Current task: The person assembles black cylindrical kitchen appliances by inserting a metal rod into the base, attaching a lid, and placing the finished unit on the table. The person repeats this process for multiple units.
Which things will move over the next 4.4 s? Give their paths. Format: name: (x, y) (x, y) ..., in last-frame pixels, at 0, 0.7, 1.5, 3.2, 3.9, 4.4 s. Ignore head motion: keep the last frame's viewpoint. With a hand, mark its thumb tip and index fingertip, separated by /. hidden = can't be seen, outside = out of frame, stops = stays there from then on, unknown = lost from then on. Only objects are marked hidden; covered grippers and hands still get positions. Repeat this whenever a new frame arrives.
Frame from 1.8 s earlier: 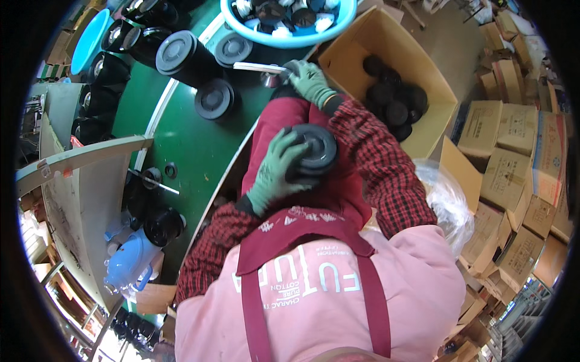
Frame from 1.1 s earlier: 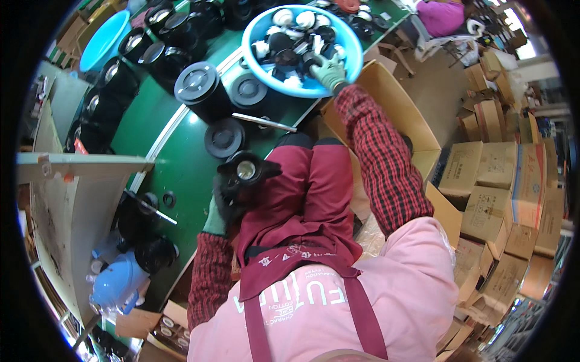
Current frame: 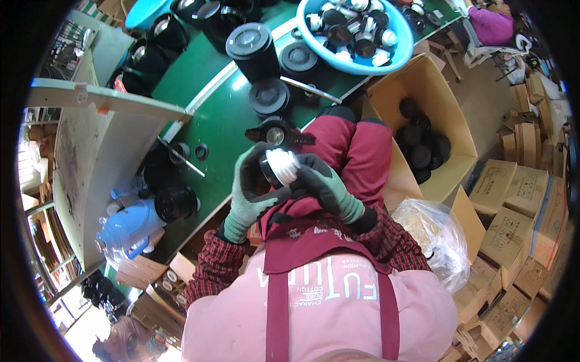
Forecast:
black thermos jug: (274, 145) (283, 138) (280, 139) (266, 158) (260, 157) (214, 107)
black and white stopper lid: (280, 167) (283, 134) (285, 134) (266, 153) (250, 153) (194, 99)
left hand: (289, 194)/(259, 143) (275, 153)/(274, 111) (274, 149)/(274, 120) (269, 148)/(269, 132) (272, 155)/(261, 134) (218, 109)/(199, 78)
right hand: (302, 169)/(293, 165) (288, 154)/(298, 133) (281, 157)/(292, 135) (265, 165)/(270, 145) (273, 174)/(276, 148) (287, 157)/(291, 138)

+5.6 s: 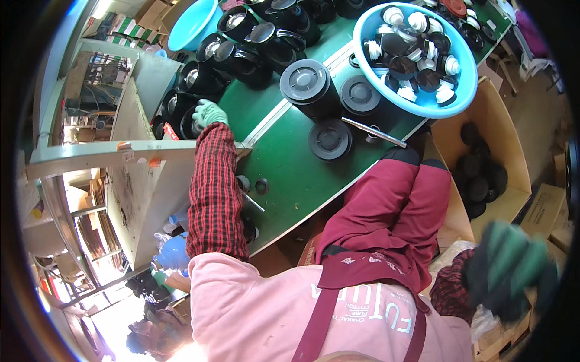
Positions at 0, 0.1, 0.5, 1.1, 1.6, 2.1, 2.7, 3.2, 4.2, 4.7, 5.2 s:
black thermos jug: (193, 123) (205, 114) (262, 152) (383, 288) (362, 290) (364, 283) (328, 262) (287, 235) (339, 242) (340, 227) (363, 270)
round black base cap: (330, 139) (330, 139) (330, 139) (330, 139) (330, 139) (330, 139) (330, 139) (321, 134) (389, 221) (392, 228) (403, 230)
left hand: (215, 106)/(202, 101) (227, 106)/(215, 94) (250, 148)/(249, 117) (293, 206)/(298, 189) (324, 217)/(349, 205) (334, 205)/(348, 187) (318, 197)/(321, 177) (311, 211)/(313, 190) (307, 222)/(304, 201) (303, 221)/(303, 204) (314, 220)/(315, 196)
right hand: (484, 226)/(489, 194) (457, 191)/(461, 163) (338, 212)/(341, 174) (373, 230)/(393, 219) (380, 267)/(384, 245) (382, 258)/(384, 233) (351, 234)/(350, 212) (315, 156)/(321, 124) (371, 251)/(392, 191) (386, 252)/(400, 189) (398, 250)/(402, 190)

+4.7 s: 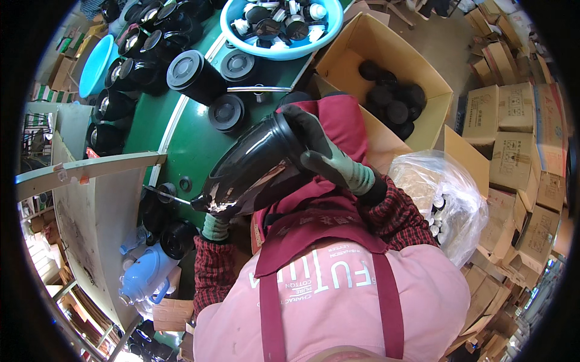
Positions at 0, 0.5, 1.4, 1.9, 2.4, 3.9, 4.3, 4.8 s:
black thermos jug: (251, 168) (256, 168) (265, 171) (280, 159) (277, 167) (300, 157) (323, 159) (320, 169)
round black base cap: (292, 138) (299, 132) (312, 133) (325, 126) (324, 134) (352, 149) (360, 135) (371, 116)
left hand: (239, 205)/(232, 189) (234, 184)/(227, 163) (247, 176)/(239, 150) (247, 171)/(238, 143) (244, 172)/(237, 147) (263, 167)/(260, 130) (330, 203)/(309, 169) (331, 207)/(308, 182)
right hand: (299, 162)/(288, 108) (305, 150)/(286, 104) (318, 139)/(295, 109) (330, 120)/(303, 108) (320, 132)/(308, 108) (344, 131)/(320, 116) (352, 149)/(325, 129) (323, 167)/(310, 145)

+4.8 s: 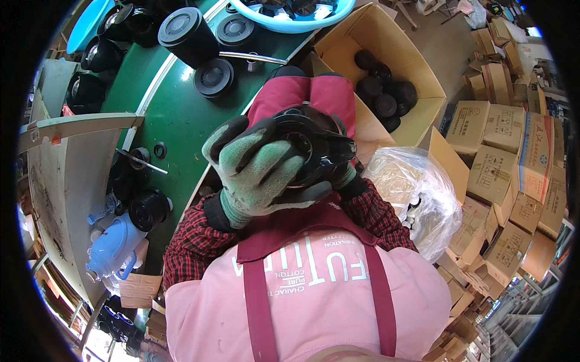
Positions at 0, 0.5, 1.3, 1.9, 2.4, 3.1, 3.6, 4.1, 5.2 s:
black thermos jug: (308, 147) (342, 111) (299, 127) (312, 129) (310, 135) (308, 133) (304, 137) stops
metal T-handle wrench: (253, 59) (253, 59) (248, 58) (316, 111) (308, 116) (312, 116) (302, 119) (272, 114) (302, 122)
round black base cap: (374, 101) (389, 82) (311, 117) (317, 117) (313, 128) stops
left hand: (318, 188)/(298, 159) (294, 175)/(287, 119) (294, 153)/(286, 109) (300, 104)/(302, 95) (304, 103)/(300, 100) (305, 102)/(301, 102) (325, 99)/(336, 81) (270, 100)/(271, 98) (290, 127)/(303, 114)
right hand: (309, 146)/(297, 122) (373, 87)/(355, 69) (260, 66)/(265, 60) (316, 125)/(317, 107) (306, 128)/(308, 113) (312, 148)/(310, 128) (246, 157)/(237, 123) (268, 87)/(271, 81) (309, 141)/(316, 138)

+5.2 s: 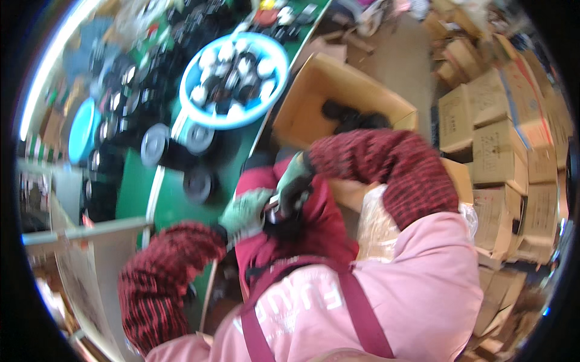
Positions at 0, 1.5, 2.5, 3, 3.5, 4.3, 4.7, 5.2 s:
black thermos jug: (285, 220) (285, 220) (285, 220) (285, 220) (285, 220) (198, 242) (194, 236) (195, 233)
metal T-handle wrench: (273, 204) (248, 204) (245, 201) (259, 201) (236, 149) (229, 150) stops
left hand: (267, 210)/(274, 195) (256, 202)/(256, 207) (250, 208)/(241, 196) (244, 204)/(255, 189) (246, 215)/(223, 190) (184, 235)/(195, 223) (186, 239)/(177, 236) (189, 234)/(170, 232)
right hand: (288, 215)/(295, 211) (228, 187)/(226, 180) (227, 188)/(238, 187) (261, 199)/(275, 194) (250, 149)/(253, 142) (221, 231)/(214, 212) (212, 205)/(209, 195) (219, 101)/(219, 97)

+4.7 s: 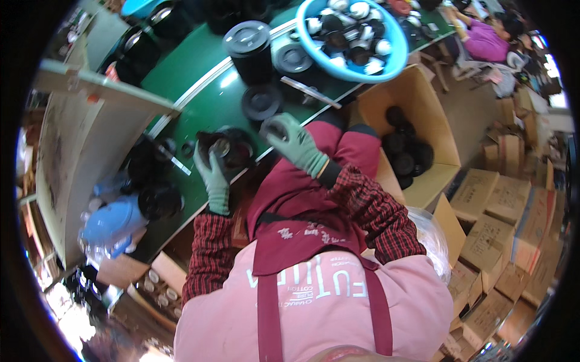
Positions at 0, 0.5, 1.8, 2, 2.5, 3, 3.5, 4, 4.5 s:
black thermos jug: (227, 150) (227, 148) (228, 136) (221, 139) (223, 133) (226, 138) (228, 150) (232, 157) (212, 102)
black and white stopper lid: hidden (322, 47) (210, 127) (202, 132) (204, 124) (206, 129) (218, 146) (219, 156) (192, 85)
left hand: (212, 148)/(202, 139) (219, 144)/(198, 132) (231, 150)/(210, 115) (224, 156)/(210, 117) (217, 150)/(220, 109) (212, 153)/(221, 117) (226, 169)/(230, 135) (232, 181)/(218, 136) (198, 104)/(189, 69)
right hand: (271, 131)/(273, 119) (323, 43)/(324, 40) (232, 164)/(240, 147) (227, 168)/(235, 150) (224, 163)/(232, 144) (225, 164)/(234, 145) (245, 160)/(242, 145) (250, 160)/(248, 143) (264, 142)/(269, 116)

